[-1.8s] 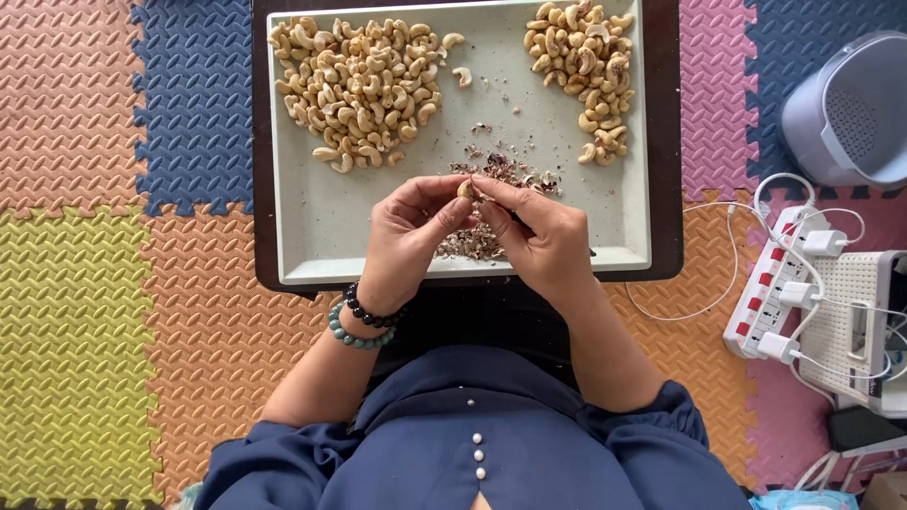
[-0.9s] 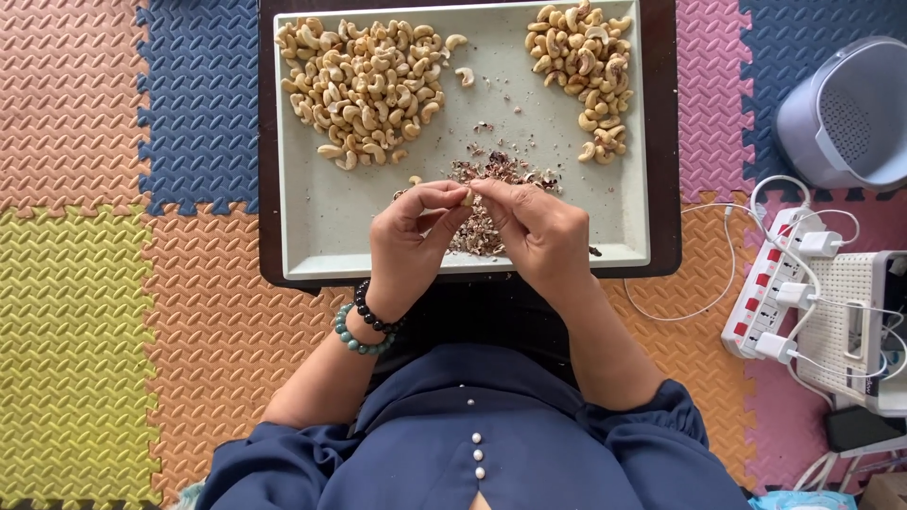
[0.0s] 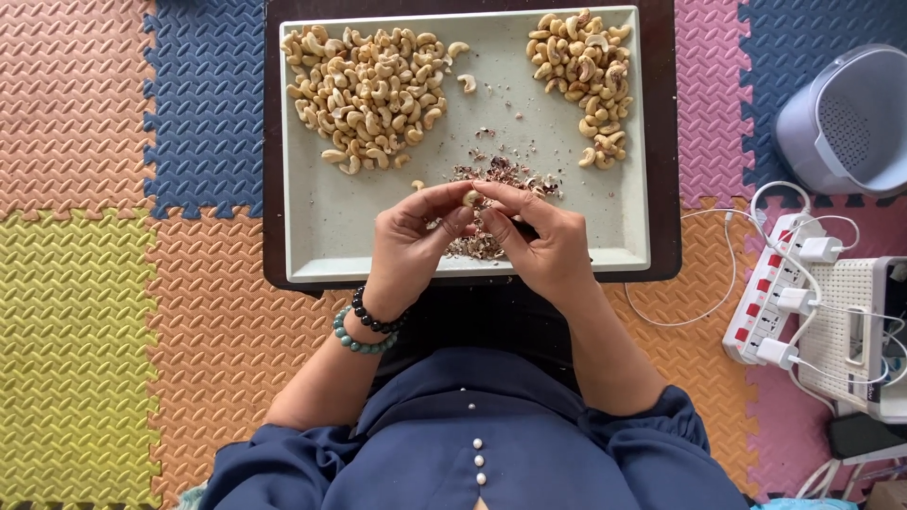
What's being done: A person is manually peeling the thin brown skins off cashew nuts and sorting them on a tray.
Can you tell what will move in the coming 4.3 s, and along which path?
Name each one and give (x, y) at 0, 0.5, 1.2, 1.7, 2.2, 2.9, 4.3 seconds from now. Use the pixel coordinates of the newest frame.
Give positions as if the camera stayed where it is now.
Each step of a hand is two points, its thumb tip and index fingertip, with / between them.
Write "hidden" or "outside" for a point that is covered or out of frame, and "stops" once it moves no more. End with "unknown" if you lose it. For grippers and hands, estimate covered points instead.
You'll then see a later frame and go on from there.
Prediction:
left hand: (469, 211)/(468, 184) (473, 207)/(466, 184) (468, 197)/(466, 175) (460, 194)/(463, 171) (467, 203)/(461, 176) (467, 199)/(461, 172) (473, 198)/(467, 173)
right hand: (479, 211)/(473, 186) (488, 202)/(472, 182) (492, 192)/(476, 173) (478, 202)/(473, 180) (477, 206)/(470, 187) (483, 200)/(471, 183) (488, 196)/(474, 179)

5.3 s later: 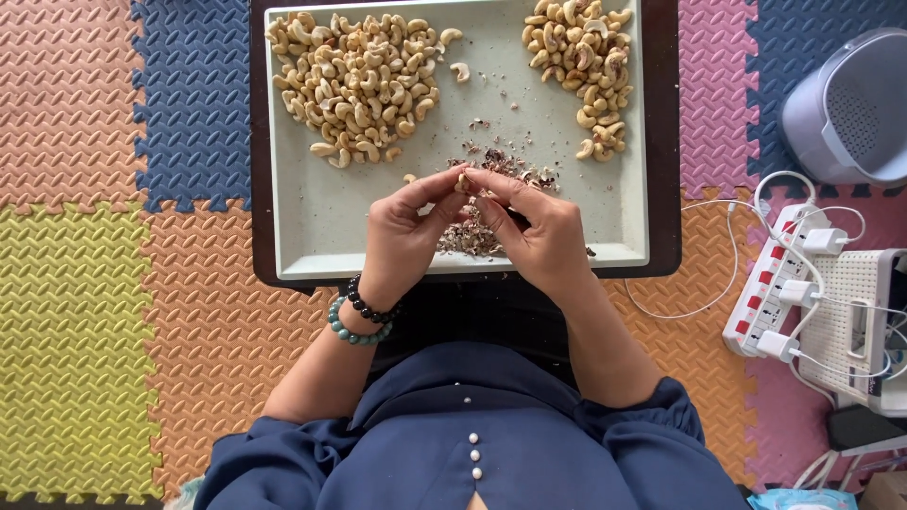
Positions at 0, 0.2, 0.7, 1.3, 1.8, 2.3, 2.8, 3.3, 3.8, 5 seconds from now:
left hand: (464, 195)/(465, 168) (459, 195)/(462, 172) (462, 195)/(467, 174) (461, 193)/(459, 161) (464, 200)/(460, 173) (465, 201)/(459, 176) (468, 201)/(464, 172) (464, 199)/(462, 173) (459, 201)/(460, 181) (466, 200)/(462, 187)

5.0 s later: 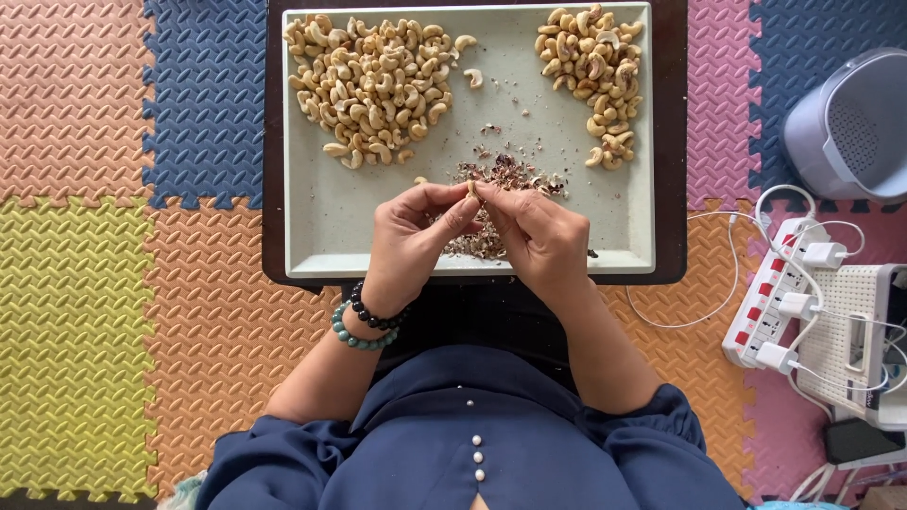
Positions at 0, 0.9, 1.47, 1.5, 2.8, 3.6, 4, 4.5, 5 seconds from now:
small black-handled peeling knife: (530, 224) (534, 222) (528, 222) (528, 223) (533, 222) (523, 215) (526, 220) (528, 225) (588, 232)
left hand: (473, 205)/(469, 192) (464, 200)/(465, 184) (465, 202)/(469, 187) (465, 202)/(470, 188) (463, 202)/(470, 189) (454, 183)/(465, 175) (462, 193)/(471, 184) (468, 192)/(472, 176) (472, 111)/(478, 98)
right hand: (490, 200)/(477, 190) (488, 202)/(476, 189) (487, 203)/(478, 189) (487, 203)/(478, 188) (485, 207)/(473, 191) (486, 200)/(477, 179) (492, 201)/(481, 183) (492, 199)/(481, 188) (554, 199)/(555, 182)

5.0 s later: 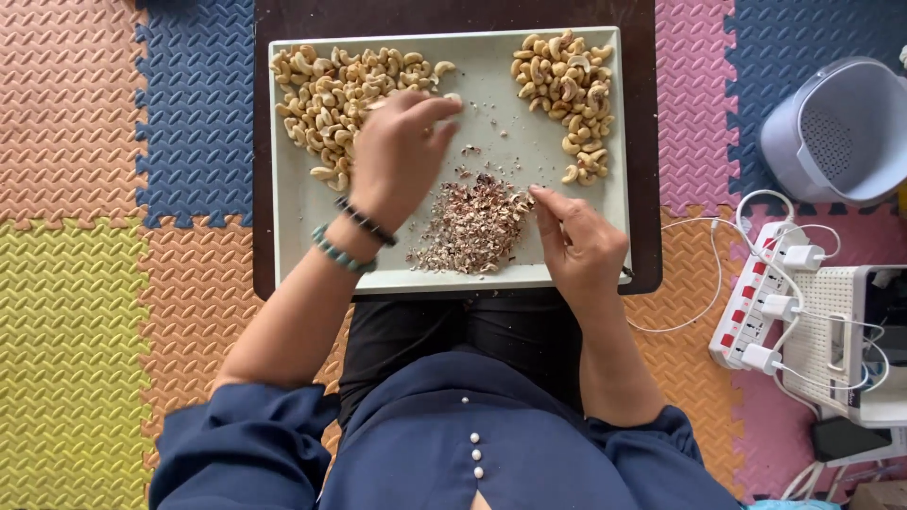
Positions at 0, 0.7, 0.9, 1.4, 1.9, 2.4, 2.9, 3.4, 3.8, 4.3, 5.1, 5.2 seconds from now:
small black-handled peeling knife: (570, 235) (559, 213) (532, 221) (510, 228) (508, 227) (509, 221) (505, 221) (496, 223) (498, 221) (502, 225) (519, 221) (514, 219)
cashew nut: hidden (487, 147) (481, 175) (464, 190) (458, 192) (461, 193) (454, 191) (449, 192) (447, 189) (452, 189) stops
left hand: (456, 121)/(462, 109) (469, 157)/(479, 129) (464, 181)/(472, 162) (462, 203)/(465, 178) (464, 208)/(461, 188) (468, 208)/(464, 185) (461, 203)/(458, 182) (455, 205)/(452, 186) (450, 204)/(449, 186) (456, 202)/(451, 182) (452, 197)/(455, 176) (448, 190)/(461, 174)
right hand: (536, 204)/(536, 187) (521, 188)/(522, 161) (490, 198)/(492, 171) (474, 211)/(473, 180) (474, 206)/(464, 186) (478, 194)/(466, 183) (469, 199)/(461, 186) (466, 205)/(456, 190) (468, 201)/(456, 185) (468, 202)/(455, 184) (474, 192)/(462, 178) (478, 190)/(466, 177)

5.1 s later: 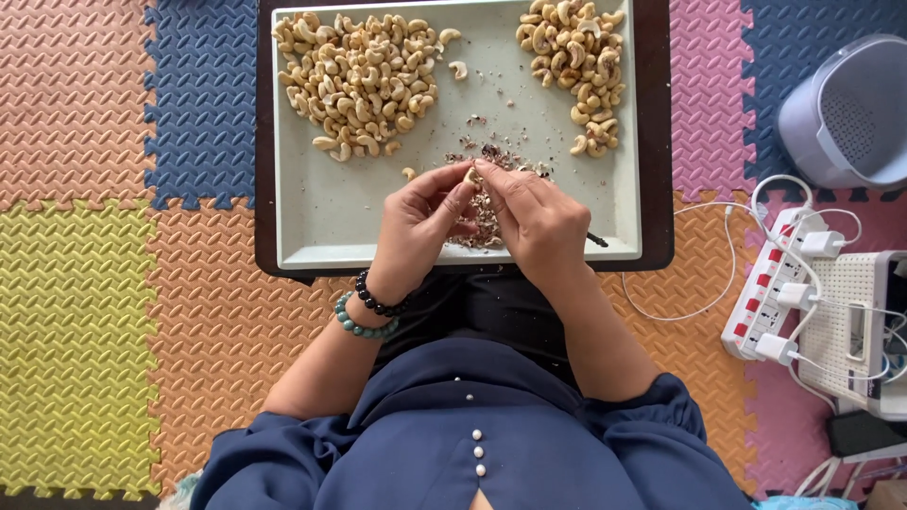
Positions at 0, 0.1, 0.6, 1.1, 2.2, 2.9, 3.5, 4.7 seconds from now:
small black-handled peeling knife: (536, 211) (530, 209) (561, 206) (602, 198) (540, 221) stops
cashew nut: (471, 176) (472, 175) (446, 141) hidden (443, 118) stops
left hand: (465, 186)/(468, 164) (462, 178)/(475, 162) (436, 139)/(448, 138) (528, 25)/(522, 27) (479, 189)/(474, 160) (483, 199)/(489, 170) (481, 197)/(489, 165) (464, 174)/(488, 180)
right hand: (489, 180)/(478, 166) (494, 179)/(482, 164) (525, 178)/(518, 163) (572, 176)/(571, 155) (502, 200)/(495, 174) (495, 206)/(492, 173) (500, 189)/(486, 174) (498, 196)/(487, 186)

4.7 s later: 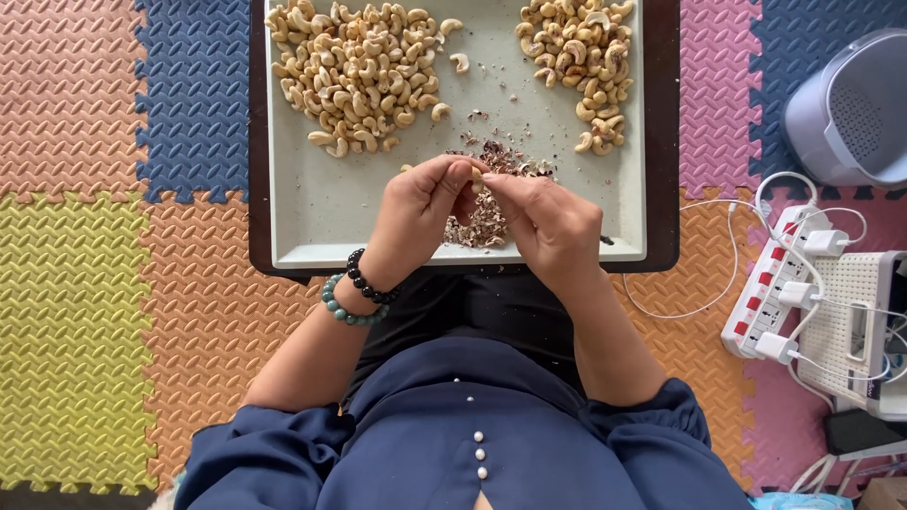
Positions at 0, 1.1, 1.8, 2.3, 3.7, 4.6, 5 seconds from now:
small black-handled peeling knife: (539, 213) (530, 212) (578, 211) (595, 212) (525, 214) (523, 211) (534, 205)
left hand: (461, 166)/(485, 173) (455, 163)/(481, 168) (487, 95)/(484, 51) (494, 37)/(501, 40) (472, 191)/(473, 159) (473, 191)/(475, 162) (467, 176)/(461, 149)
right hand: (496, 189)/(484, 178) (492, 200)/(484, 179) (543, 188)/(544, 174) (564, 192)/(566, 171) (486, 200)/(481, 175) (485, 196)/(479, 171) (500, 182)/(488, 163)

